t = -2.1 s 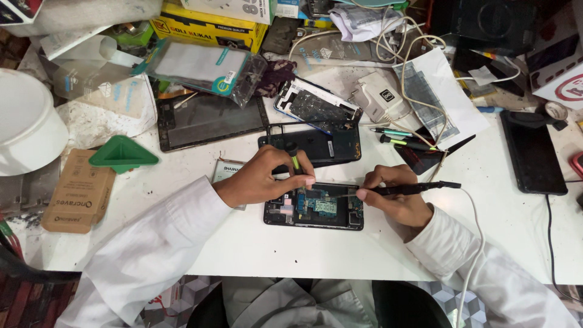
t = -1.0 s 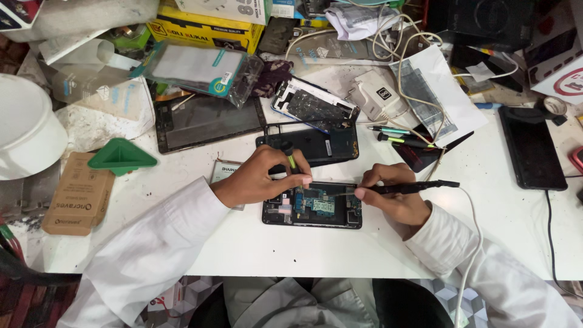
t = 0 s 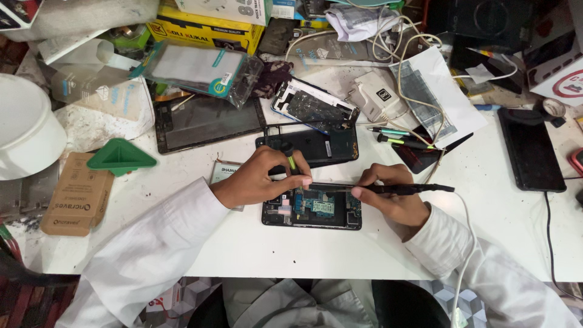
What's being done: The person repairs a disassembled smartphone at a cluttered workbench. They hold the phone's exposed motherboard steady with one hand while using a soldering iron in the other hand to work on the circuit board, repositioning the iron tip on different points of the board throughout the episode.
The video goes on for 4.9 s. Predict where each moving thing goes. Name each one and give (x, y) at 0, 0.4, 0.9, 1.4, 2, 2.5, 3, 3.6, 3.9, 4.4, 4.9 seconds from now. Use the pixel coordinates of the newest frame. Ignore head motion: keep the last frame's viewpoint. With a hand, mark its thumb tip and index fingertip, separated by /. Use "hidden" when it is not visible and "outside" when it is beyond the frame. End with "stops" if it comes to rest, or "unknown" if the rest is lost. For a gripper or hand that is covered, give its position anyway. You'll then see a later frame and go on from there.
left hand: (309, 183)/(299, 185) (309, 184)/(295, 187) (310, 183)/(295, 185) (310, 183)/(296, 185) (309, 184)/(296, 186) (309, 182)/(293, 185) (310, 183)/(296, 186) (310, 184)/(293, 185) (310, 184)/(295, 185) (315, 189)/(308, 190) (304, 161)/(303, 162)
right hand: (355, 192)/(364, 192) (354, 193)/(361, 193) (351, 198)/(355, 192) (354, 197)/(355, 191) (354, 195)/(357, 194) (355, 195)/(358, 195) (357, 198)/(364, 200) (356, 198)/(361, 198) (356, 199)/(364, 201) (360, 197)/(371, 200) (370, 192)/(380, 194)

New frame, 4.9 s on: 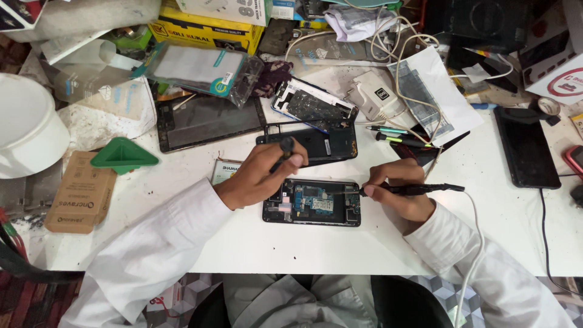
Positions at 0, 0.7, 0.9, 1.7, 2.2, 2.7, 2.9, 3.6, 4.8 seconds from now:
black soldering iron: (401, 190) (420, 174) (423, 177) (408, 182) (389, 187) stops
green and black screwdriver: (287, 151) (306, 193) (309, 187) (304, 205) (304, 170) (298, 173) stops
left hand: (303, 159)/(303, 160) (302, 214)/(301, 188) (304, 214)/(309, 184) (305, 216)/(305, 201) (307, 182)/(318, 179) (312, 190)/(310, 186) stops
right hand: (369, 190)/(378, 192) (398, 169)/(400, 172) (401, 171)/(401, 173) (384, 179)/(385, 182) (361, 194)/(360, 185) (358, 187)/(361, 191) stops

